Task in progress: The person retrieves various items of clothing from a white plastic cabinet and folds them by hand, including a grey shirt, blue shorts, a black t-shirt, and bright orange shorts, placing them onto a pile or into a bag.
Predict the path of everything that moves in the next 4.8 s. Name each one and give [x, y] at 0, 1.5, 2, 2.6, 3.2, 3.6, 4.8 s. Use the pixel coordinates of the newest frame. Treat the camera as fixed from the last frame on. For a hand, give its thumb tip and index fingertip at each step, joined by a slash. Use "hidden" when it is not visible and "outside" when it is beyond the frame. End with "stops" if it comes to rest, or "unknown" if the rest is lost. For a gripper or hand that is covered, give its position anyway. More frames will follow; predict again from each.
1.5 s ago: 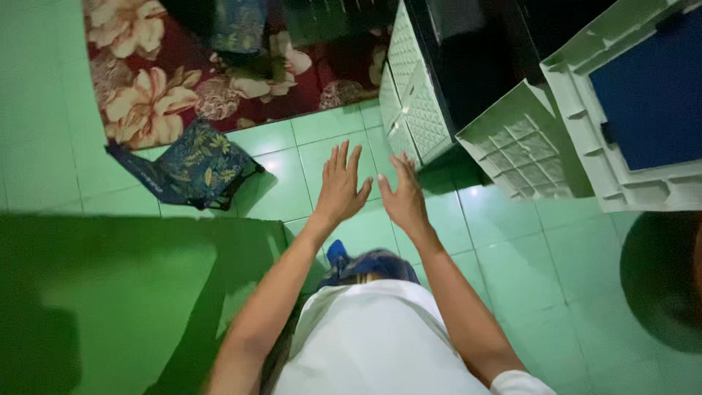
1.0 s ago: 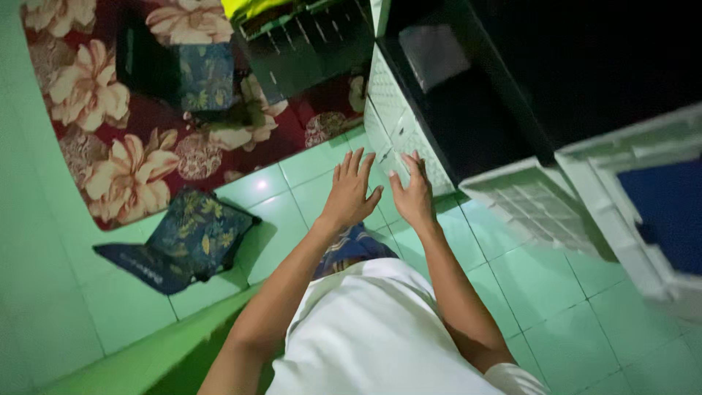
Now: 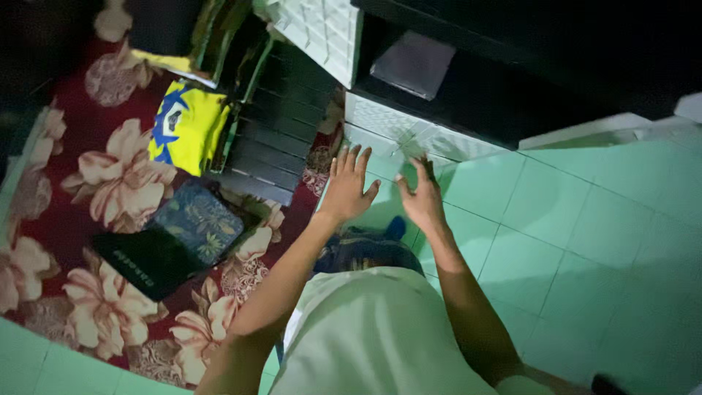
grey garment with white print: [412, 66] [405, 67] [391, 71] [306, 164] [161, 311] outside outside
left hand: [377, 182]/[367, 147] [410, 118]/[412, 90] [397, 120]/[398, 90] [303, 166]/[304, 151] [155, 295]/[150, 281] [104, 375]/[95, 362] [49, 351]/[45, 341]
right hand: [398, 177]/[412, 155] [431, 70]/[445, 59] [415, 67]/[431, 53] [333, 159]/[343, 154] [265, 243]/[268, 229] [213, 290]/[209, 277] [114, 283]/[117, 274]

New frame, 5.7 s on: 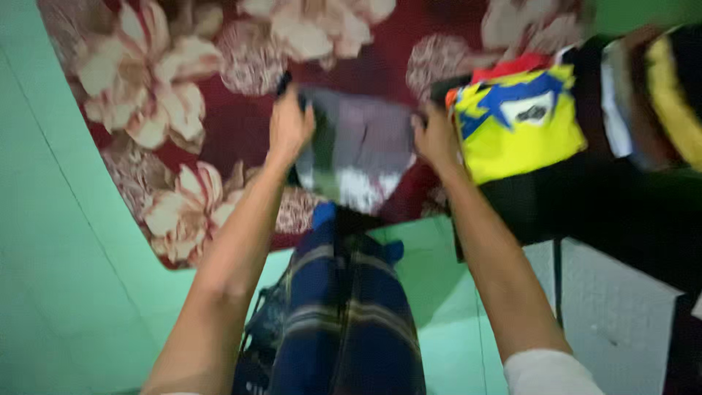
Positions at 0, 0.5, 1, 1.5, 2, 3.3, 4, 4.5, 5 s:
grey garment with white print: [356, 148] [392, 165] stops
leaf-print folding chair with black backrest: [309, 124] [288, 130] [260, 132] [271, 139] [267, 138] [324, 188] stops
left hand: [314, 100]/[300, 82] [263, 169]/[259, 162] [243, 168]/[241, 168] [319, 219]/[305, 210] [280, 191]/[269, 193] [402, 202]/[376, 156] outside outside outside
right hand: [415, 114]/[421, 101] [378, 191]/[377, 181] [376, 193]/[379, 185] [375, 178]/[378, 176] [373, 175]/[382, 166] [427, 208]/[458, 168] outside outside outside

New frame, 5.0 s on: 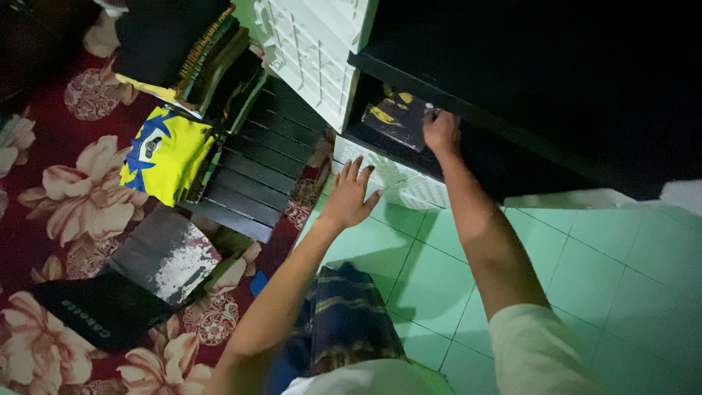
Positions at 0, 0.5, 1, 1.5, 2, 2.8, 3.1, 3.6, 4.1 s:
navy blue shorts: hidden hidden [476, 121] [491, 131] [494, 127] [389, 175] [292, 187] [74, 302] outside
left hand: [378, 194]/[370, 167] [389, 178]/[382, 152] [456, 136]/[457, 111] [477, 128]/[487, 99] [477, 129]/[481, 97] [363, 173]/[350, 138] [218, 177]/[199, 147] outside outside
right hand: [427, 112]/[437, 100] [473, 97]/[479, 96] [503, 112]/[527, 100] [514, 106]/[537, 93] [546, 116]/[545, 110] [429, 140]/[420, 151] [341, 119]/[346, 128] [118, 209]/[118, 183] [75, 347]/[72, 320]

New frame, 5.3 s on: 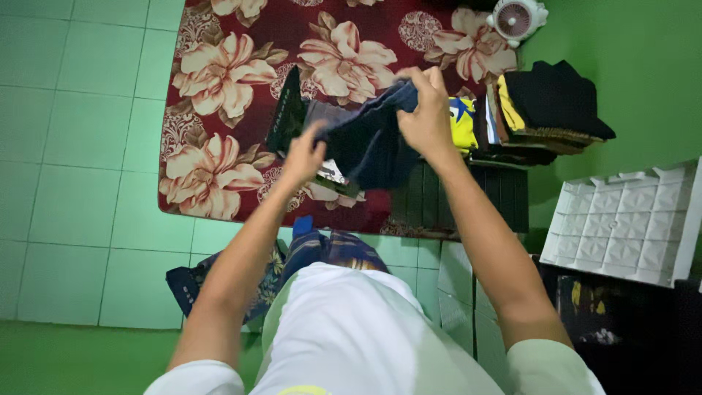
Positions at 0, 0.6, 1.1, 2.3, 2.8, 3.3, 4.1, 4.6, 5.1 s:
navy blue shorts: [373, 137] [349, 123] [343, 148] [337, 93] [349, 139] stops
left hand: [321, 146]/[321, 126] [283, 91]/[287, 82] [291, 97]/[296, 91] [322, 51]/[323, 38] [315, 77]/[305, 53] [252, 171]/[216, 154] [184, 222]/[149, 212] [236, 187]/[216, 157] [373, 204]/[374, 171]
right hand: [402, 107]/[402, 79] [405, 133]/[418, 118] [392, 148]/[397, 140] [365, 86]/[374, 71] [335, 91]/[345, 68] [274, 154]/[270, 122] [203, 205]/[199, 177] [255, 179]/[266, 152] [382, 203]/[407, 186]

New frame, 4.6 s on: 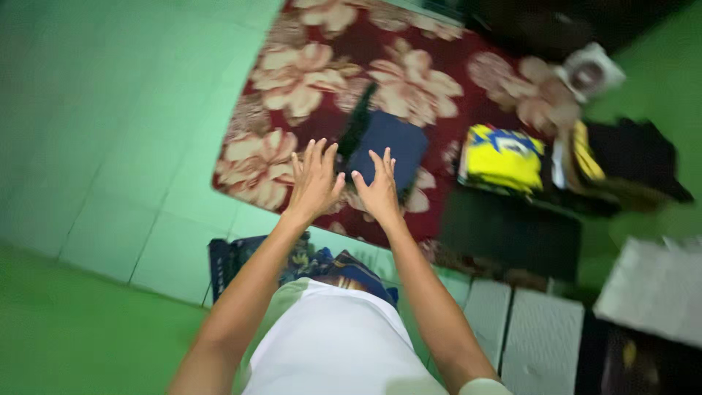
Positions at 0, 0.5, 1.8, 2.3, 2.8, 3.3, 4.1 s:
left hand: [342, 177]/[332, 143] [468, 227]/[478, 196] [543, 367]/[573, 364] [515, 381]/[532, 379] outside outside outside
right hand: [354, 173]/[371, 150] [466, 226]/[492, 216] [535, 389]/outside [512, 394]/outside outside outside outside

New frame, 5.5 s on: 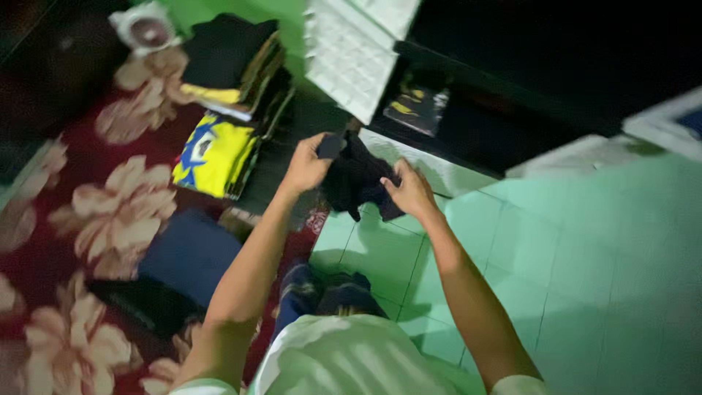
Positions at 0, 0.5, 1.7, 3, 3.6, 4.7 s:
black garment: [356, 178] [252, 203] [186, 322] [174, 275] stops
left hand: [334, 154]/[339, 145] [186, 209]/[176, 201] [110, 359]/[104, 361] [129, 277]/[112, 270] [217, 223]/[195, 205] [375, 208]/[371, 178]
right hand: [384, 182]/[398, 175] [296, 188]/[293, 176] [178, 280]/[181, 275] [148, 266]/[144, 249] [237, 223]/[245, 196] [396, 220]/[422, 205]

